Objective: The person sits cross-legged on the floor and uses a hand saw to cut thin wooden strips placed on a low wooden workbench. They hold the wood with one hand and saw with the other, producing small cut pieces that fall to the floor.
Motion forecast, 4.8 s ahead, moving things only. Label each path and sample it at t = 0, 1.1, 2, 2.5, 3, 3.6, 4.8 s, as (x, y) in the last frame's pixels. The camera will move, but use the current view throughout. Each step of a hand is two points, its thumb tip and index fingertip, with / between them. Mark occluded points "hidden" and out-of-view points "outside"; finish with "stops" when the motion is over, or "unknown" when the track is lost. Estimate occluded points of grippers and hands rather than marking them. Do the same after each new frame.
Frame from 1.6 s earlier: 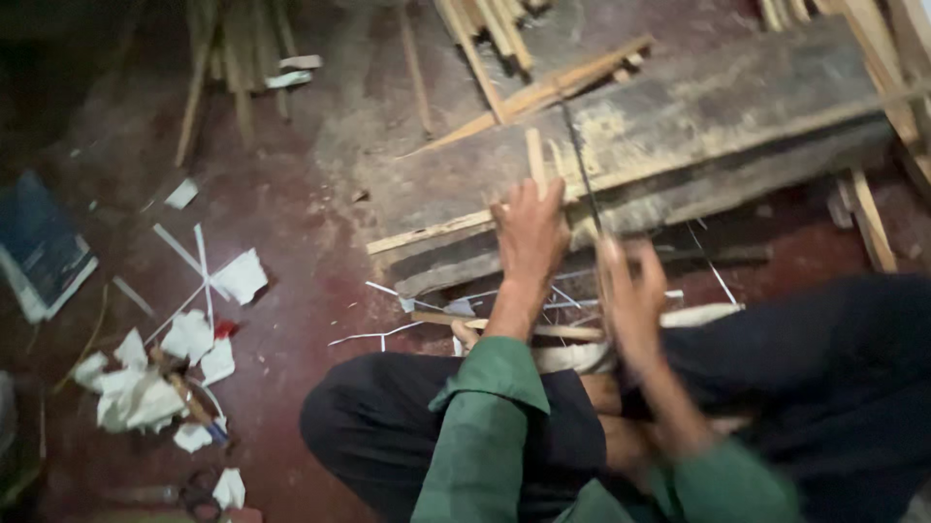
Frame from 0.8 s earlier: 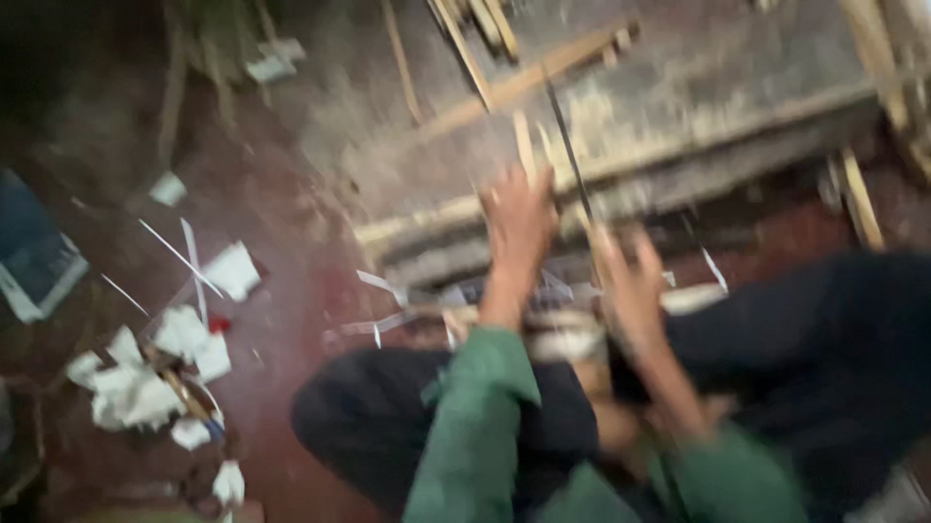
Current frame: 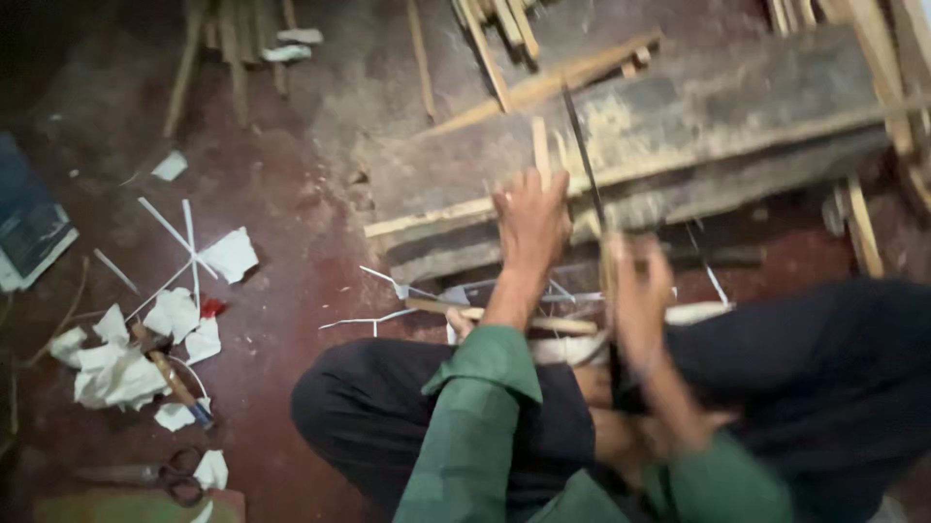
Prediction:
hand saw with wooden handle: (601, 221) (587, 178) (570, 243) (583, 184) (597, 238) (592, 215) (588, 197)
long wooden strip: (676, 158) (656, 153) (652, 153) (649, 163) (657, 159) (642, 162) (639, 161)
left hand: (558, 204)/(563, 183) (554, 207)/(561, 182) (553, 198)/(555, 169) (549, 202)/(554, 176) (548, 194)/(554, 166) (555, 197)/(559, 171) (552, 204)/(558, 175)
right hand: (615, 252)/(611, 251) (608, 243)/(610, 242) (585, 261)/(588, 266) (601, 222)/(600, 228) (605, 247)/(607, 251) (604, 239)/(604, 240) (604, 240)/(602, 248)

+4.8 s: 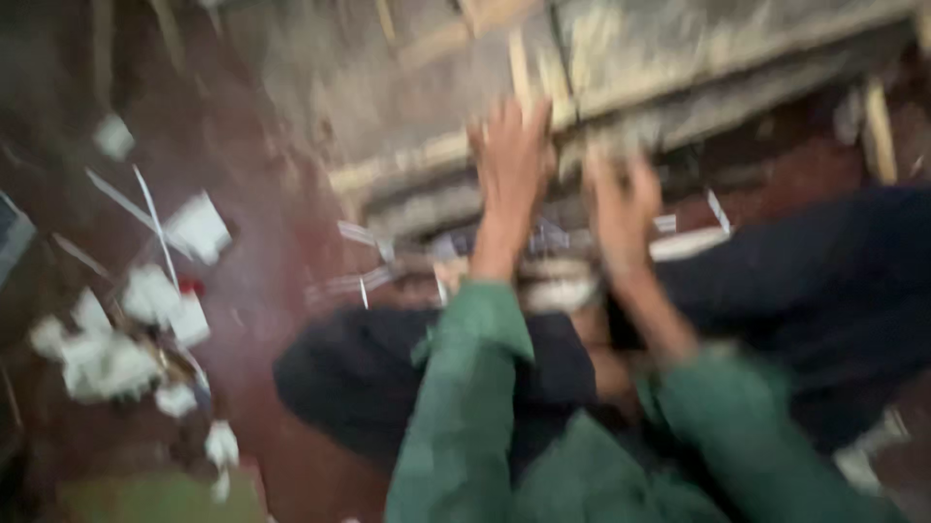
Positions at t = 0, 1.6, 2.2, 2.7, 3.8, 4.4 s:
hand saw with wooden handle: (585, 134) (625, 194) (686, 210) (703, 207) (609, 92) (672, 107)
long wooden strip: (640, 87) (759, 42) (759, 42) (759, 42) (693, 92) (641, 103)
short pale wooden strip: (499, 269) (499, 269) (499, 269) (499, 269) (544, 237) (552, 160)
short sawn wooden piece: hidden (452, 167) (449, 196) hidden hidden hidden
left hand: (545, 145)/(550, 111) (541, 138)/(538, 116) (500, 149)/(493, 122) outside (592, 246)/(612, 209) (607, 168)/(621, 138)
right hand: (603, 181)/(601, 189) (639, 238)/(641, 237) (699, 250)/(698, 243) (702, 254)/(706, 232) (611, 119)/(616, 67) (675, 163)/(709, 133)

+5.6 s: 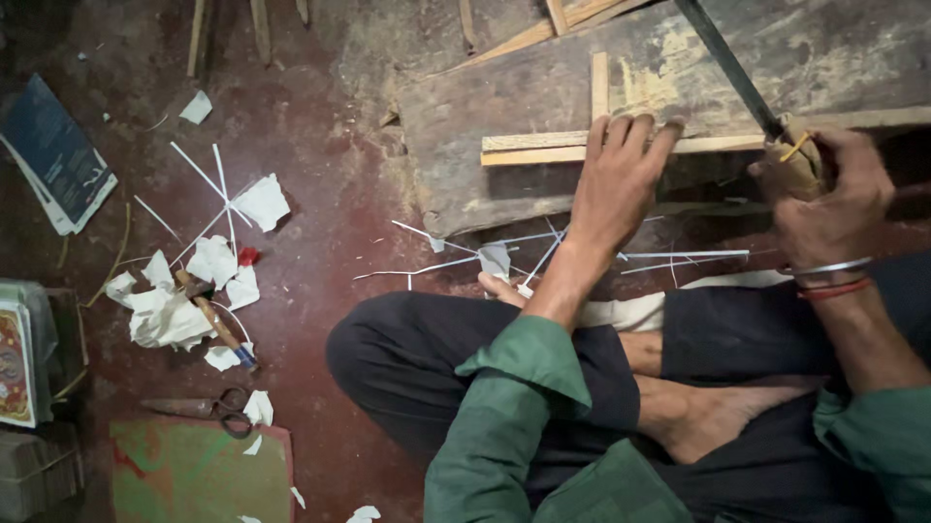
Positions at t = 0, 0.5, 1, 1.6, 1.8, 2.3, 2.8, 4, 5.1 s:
hand saw with wooden handle: (765, 121) (702, 97) (704, 95) (703, 99) (691, 81) (652, 82) (653, 83) (639, 75) (741, 121)
long wooden strip: (716, 126) (689, 124) (699, 125) (697, 128) (691, 116) (670, 107) (672, 106) (812, 54) (805, 60)
short pale wooden strip: (618, 150) (623, 142) (612, 142) (613, 146) (600, 139) (580, 142) (580, 142) (565, 144) (570, 139)
left hand: (649, 156)/(676, 115) (625, 145)/(611, 115) (513, 145)/(482, 126) (508, 151)/(481, 132) (498, 159)/(469, 141) (479, 165)/(451, 152) (477, 167)/(451, 154) (649, 131)/(658, 93) (660, 126)/(665, 83)
right hand: (759, 160)/(804, 142) (723, 144)/(762, 114) (727, 143)/(762, 106) (730, 135)/(762, 109) (731, 114)/(758, 85) (690, 117)/(713, 76) (687, 120)/(708, 80) (702, 102)/(707, 63) (751, 167)/(755, 154)

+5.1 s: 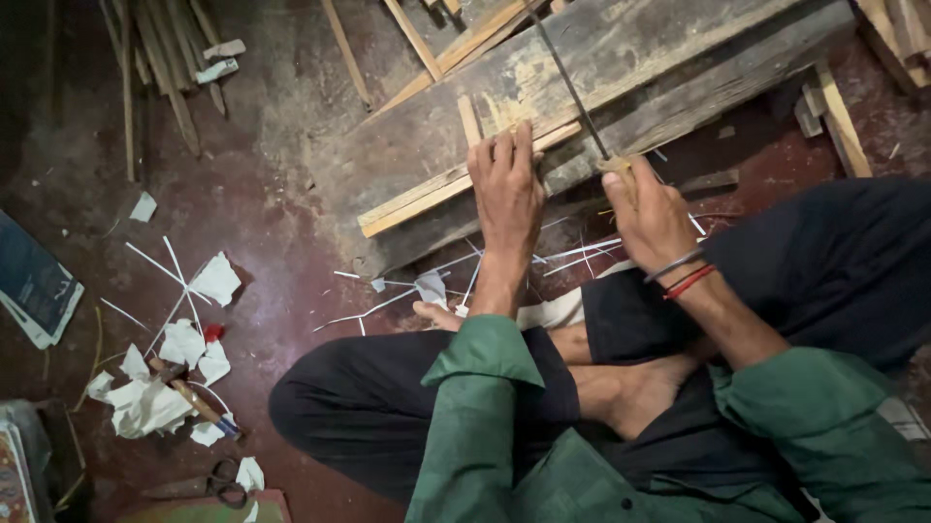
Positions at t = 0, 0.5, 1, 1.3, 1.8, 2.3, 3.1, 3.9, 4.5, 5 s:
hand saw with wooden handle: (596, 141) (623, 115) (549, 99) (575, 106) (537, 96) (583, 111) (530, 124) (539, 118) (558, 102) (569, 98)
long wooden strip: (618, 87) (641, 84) (651, 79) (649, 80) (589, 142) (568, 143) (548, 142) stops
short pale wooden strip: (465, 183) (467, 194) (467, 192) (463, 190) (430, 207) (433, 198) (459, 162) (464, 160) (465, 158) (471, 159)
left hand: (535, 158)/(526, 123) (534, 165)/(527, 130) (533, 170)/(524, 131) (526, 164)/(531, 133) (502, 176)/(510, 155) (488, 174)/(503, 144) (359, 203)/(318, 211) (381, 194)/(363, 188) stops
right hand: (612, 177)/(619, 165) (598, 142)/(626, 101) (571, 144)/(582, 96) (576, 138)/(570, 96) (575, 146)/(567, 104) (571, 152)/(577, 103) (565, 136)/(572, 111) (569, 138)/(571, 103) (565, 145)/(574, 95) (566, 146)/(589, 102)

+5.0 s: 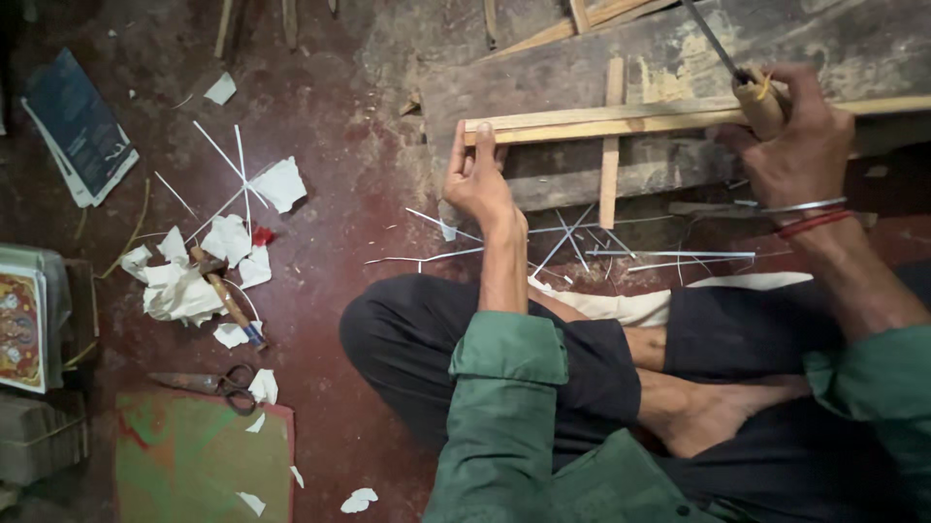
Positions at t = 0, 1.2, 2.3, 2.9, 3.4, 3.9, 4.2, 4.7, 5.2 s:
hand saw with wooden handle: (738, 73) (684, 87) (682, 82) (677, 89) (682, 80) (870, 71) (739, 135) (728, 123) (729, 121)
long wooden strip: (698, 119) (702, 120) (702, 117) (706, 119) (857, 87) (787, 99) (785, 103) (765, 104) (763, 108)
short pale wooden strip: (596, 115) (583, 130) (577, 130) (576, 133) (568, 131) stops
left hand: (484, 128)/(463, 117) (476, 156)/(454, 146) (472, 160)/(451, 151) (500, 148)/(456, 139) (670, 136)/(677, 97) (667, 140)/(690, 94) (677, 134)/(688, 93) stops
right hand: (710, 127)/(762, 82) (719, 126)/(736, 93) (719, 124)/(722, 102) (724, 129)/(727, 88) (736, 120)/(732, 83) (811, 104)/(831, 82) (745, 177)/(752, 175) (723, 161)/(738, 155) (725, 159)/(739, 155)

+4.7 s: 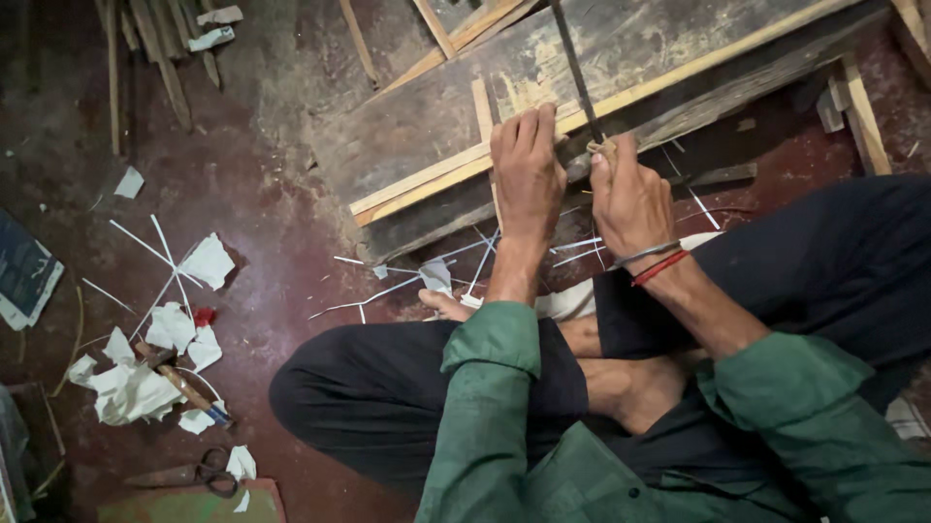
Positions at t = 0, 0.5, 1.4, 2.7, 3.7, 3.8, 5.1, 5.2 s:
hand saw with wooden handle: (592, 123) (591, 122) (591, 120) (586, 111) (589, 111) (598, 101) (624, 252) (653, 268)
right hand: (597, 157)/(609, 148) (597, 155)/(609, 149) (589, 156)/(606, 149) (593, 145)/(604, 143) (593, 144)/(605, 140) (597, 140)/(607, 134) (627, 281)/(635, 284) (651, 299)/(662, 306)

